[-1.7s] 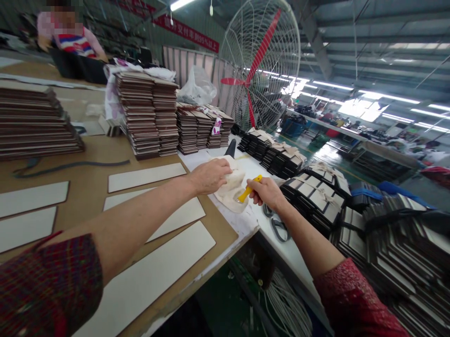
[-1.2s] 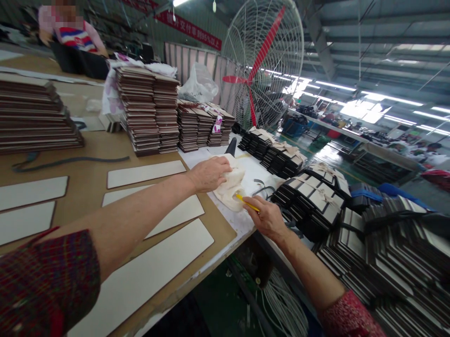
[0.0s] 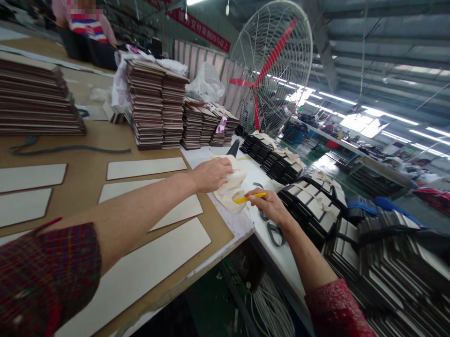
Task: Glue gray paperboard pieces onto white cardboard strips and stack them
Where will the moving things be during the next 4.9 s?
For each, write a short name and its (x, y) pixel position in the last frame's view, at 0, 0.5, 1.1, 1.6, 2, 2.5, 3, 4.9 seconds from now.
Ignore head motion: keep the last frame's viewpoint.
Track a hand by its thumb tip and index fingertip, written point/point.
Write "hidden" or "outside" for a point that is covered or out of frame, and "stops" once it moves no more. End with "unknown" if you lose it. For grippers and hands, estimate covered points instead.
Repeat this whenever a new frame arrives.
yellow-handled glue brush: (248, 198) (245, 199) (246, 194) (264, 196) (278, 195) (162, 150) (143, 153) (178, 144)
left hand: (226, 181)/(233, 175) (226, 180)/(233, 175) (227, 181)/(232, 175) (223, 177)/(232, 169) (114, 173)/(132, 170) (97, 182)/(115, 174) (99, 184)/(113, 179) (96, 184)/(110, 180)
right hand: (248, 196)/(244, 197) (241, 201)/(240, 200) (247, 185)/(245, 191) (264, 191)/(264, 193) (282, 189)/(279, 192) (174, 141)/(169, 146) (155, 142)/(149, 147) (181, 135)/(178, 140)

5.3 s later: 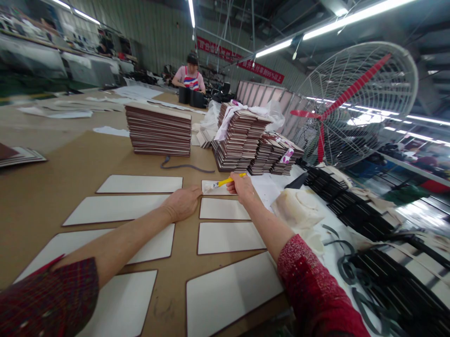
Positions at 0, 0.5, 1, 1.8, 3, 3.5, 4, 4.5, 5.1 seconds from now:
yellow-handled glue brush: (226, 182) (246, 182) (262, 179) (228, 197) (268, 198) (228, 205) (261, 209) (277, 209) (238, 227)
left hand: (196, 199)/(202, 197) (196, 198)/(202, 197) (195, 199)/(202, 197) (186, 221)/(200, 215) (186, 222)/(200, 216) (185, 223)/(200, 219) (185, 223)/(200, 219) (186, 221)/(199, 216) (184, 257)/(200, 250)
right hand: (232, 173)/(229, 178) (250, 174)/(248, 180) (264, 172)/(261, 179) (233, 190)/(230, 192) (271, 191)/(268, 195) (232, 196)/(230, 202) (266, 201)/(264, 205) (285, 203)/(280, 204) (247, 218)/(243, 221)

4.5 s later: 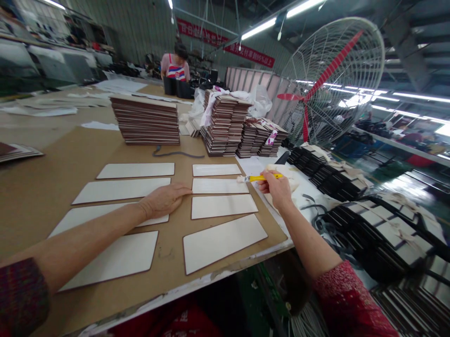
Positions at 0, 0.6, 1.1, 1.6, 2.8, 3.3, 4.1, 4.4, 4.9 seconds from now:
yellow-handled glue brush: (258, 179) (224, 193) (233, 194) (263, 195) (232, 197) (271, 198) (243, 201) (241, 197) (265, 201)
left hand: (181, 196)/(192, 192) (181, 221)/(195, 216) (180, 221)/(194, 217) (179, 222)/(193, 219) stops
right hand: (264, 172)/(261, 175) (230, 185)/(227, 189) (236, 187)/(234, 190) (265, 188)/(264, 192) (237, 188)/(234, 193) (273, 192)/(271, 195) (245, 192)/(244, 196) (248, 189)/(244, 193) (271, 194)/(267, 197)

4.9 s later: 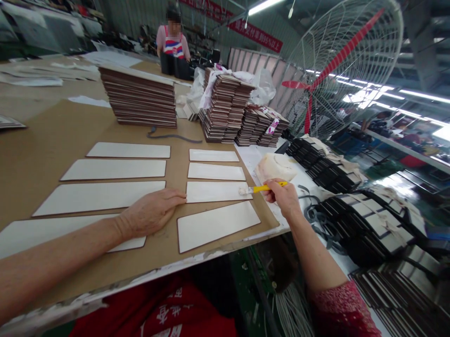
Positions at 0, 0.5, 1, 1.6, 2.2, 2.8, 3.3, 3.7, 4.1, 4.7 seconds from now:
yellow-handled glue brush: (262, 188) (262, 188) (236, 210) (216, 217) (260, 210) (254, 209) (275, 206) (242, 214) (215, 231) (267, 213)
left hand: (173, 206)/(186, 204) (174, 204)/(187, 202) (172, 263)/(189, 251) (174, 254)/(185, 249) (175, 256)/(184, 250) (175, 256)/(184, 251) (175, 255)/(185, 250) (175, 254)/(183, 250) (175, 255)/(181, 252) (174, 256)/(180, 255)
right hand: (268, 182)/(264, 185) (268, 182)/(264, 184) (249, 198)/(243, 205) (223, 204)/(219, 212) (268, 199)/(263, 205) (264, 198)/(260, 205) (281, 196)/(277, 202) (252, 203)/(247, 209) (223, 217)/(221, 226) (277, 201)/(272, 208)

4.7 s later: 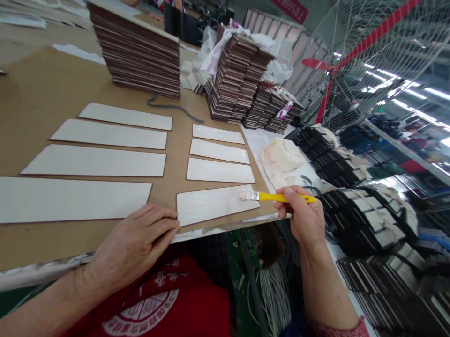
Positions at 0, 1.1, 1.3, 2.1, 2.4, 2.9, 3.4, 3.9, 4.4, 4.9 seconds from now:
yellow-handled glue brush: (273, 198) (282, 199) (257, 205) (304, 200) (261, 166) (271, 125) (344, 202) (317, 195) (295, 183) (307, 182)
left hand: (174, 229)/(180, 228) (175, 229)/(181, 227) (176, 230)/(181, 228) (177, 231)/(183, 229) (162, 226)/(174, 222) (83, 159)/(92, 154) unknown
right hand: (285, 187)/(278, 193) (293, 191)/(288, 195) (273, 195)/(265, 202) (322, 198)/(311, 197) (277, 159)/(266, 159) (294, 117)/(281, 123) (352, 201)/(343, 200) (316, 195)/(307, 192) (296, 190)/(291, 186) (311, 179)/(302, 181)

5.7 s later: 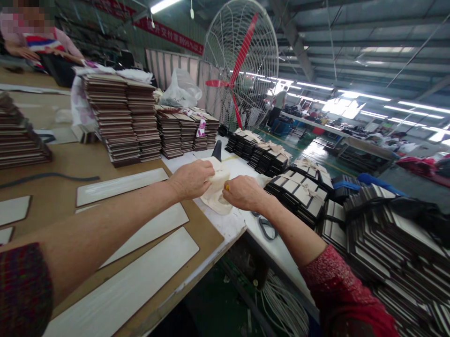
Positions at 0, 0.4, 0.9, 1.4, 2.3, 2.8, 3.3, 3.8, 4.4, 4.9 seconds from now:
yellow-handled glue brush: (227, 187) (230, 191) (252, 191) (188, 167) outside outside outside (7, 184) outside outside
left hand: (210, 181)/(212, 179) (211, 182)/(211, 178) (202, 180)/(210, 170) outside outside outside outside outside outside outside
right hand: (226, 189)/(230, 193) (234, 183)/(230, 190) (256, 185)/(255, 186) (204, 164)/(198, 160) outside outside outside (15, 169)/(8, 174) outside outside

